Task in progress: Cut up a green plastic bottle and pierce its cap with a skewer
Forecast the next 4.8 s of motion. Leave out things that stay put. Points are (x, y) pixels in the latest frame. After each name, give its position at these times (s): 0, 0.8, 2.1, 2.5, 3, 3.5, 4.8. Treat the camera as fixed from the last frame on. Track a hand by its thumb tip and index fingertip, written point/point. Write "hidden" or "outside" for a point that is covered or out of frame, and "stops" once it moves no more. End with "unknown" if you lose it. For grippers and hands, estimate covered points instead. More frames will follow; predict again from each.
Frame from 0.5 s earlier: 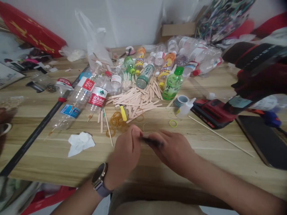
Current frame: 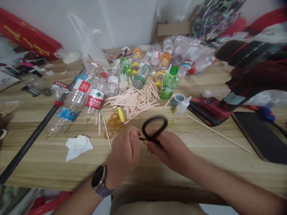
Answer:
black scissors: (152, 137) (146, 144) (151, 134) (159, 155) (167, 158) (174, 147) (166, 155)
green bottle cap: hidden hidden hidden (137, 135) (141, 139) (154, 160) (155, 161)
left hand: (135, 132)/(140, 138) (133, 129)/(140, 136) (136, 130)/(141, 138) (137, 132)/(142, 135) (133, 138)/(146, 133) (166, 178)/(163, 154) (161, 169)/(162, 156)
right hand: (146, 140)/(147, 147) (147, 140)/(145, 143) (146, 139)/(146, 145) (141, 137)/(148, 149) (155, 147)/(151, 149) (157, 160)/(161, 164) (156, 154)/(159, 164)

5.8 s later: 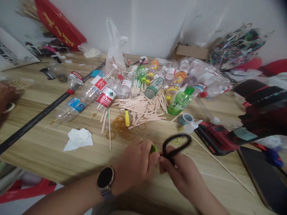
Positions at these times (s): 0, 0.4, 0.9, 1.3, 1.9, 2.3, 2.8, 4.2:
black scissors: (171, 153) (178, 167) (169, 166) (168, 159) (177, 160) (170, 159) (168, 159) (158, 162)
green bottle cap: (153, 149) (155, 148) (156, 153) (149, 148) (152, 153) (152, 154) hidden (145, 137)
left hand: (158, 154)/(155, 158) (158, 150)/(156, 157) (164, 162)/(157, 153) (147, 140)/(155, 148) (151, 141)/(155, 154) (152, 152)/(154, 158) (151, 148)/(152, 159) (156, 138)/(152, 138)
right hand: (160, 155)/(162, 167) (165, 157)/(161, 160) (159, 156)/(160, 164) (158, 153)/(159, 166) (168, 155)/(161, 159) (160, 161)/(159, 173) (161, 159)/(159, 168) (209, 160)/(205, 158)

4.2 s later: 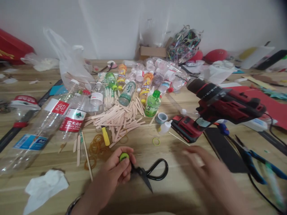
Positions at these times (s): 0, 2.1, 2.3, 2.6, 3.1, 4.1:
green bottle cap: (124, 158) (128, 160) (128, 161) (127, 161) (130, 163) (130, 164)
left hand: (134, 157)/(132, 154) (131, 157)/(136, 156) (129, 154)/(136, 158) stops
right hand: (185, 154)/(182, 151) (223, 133)/(213, 138) unknown

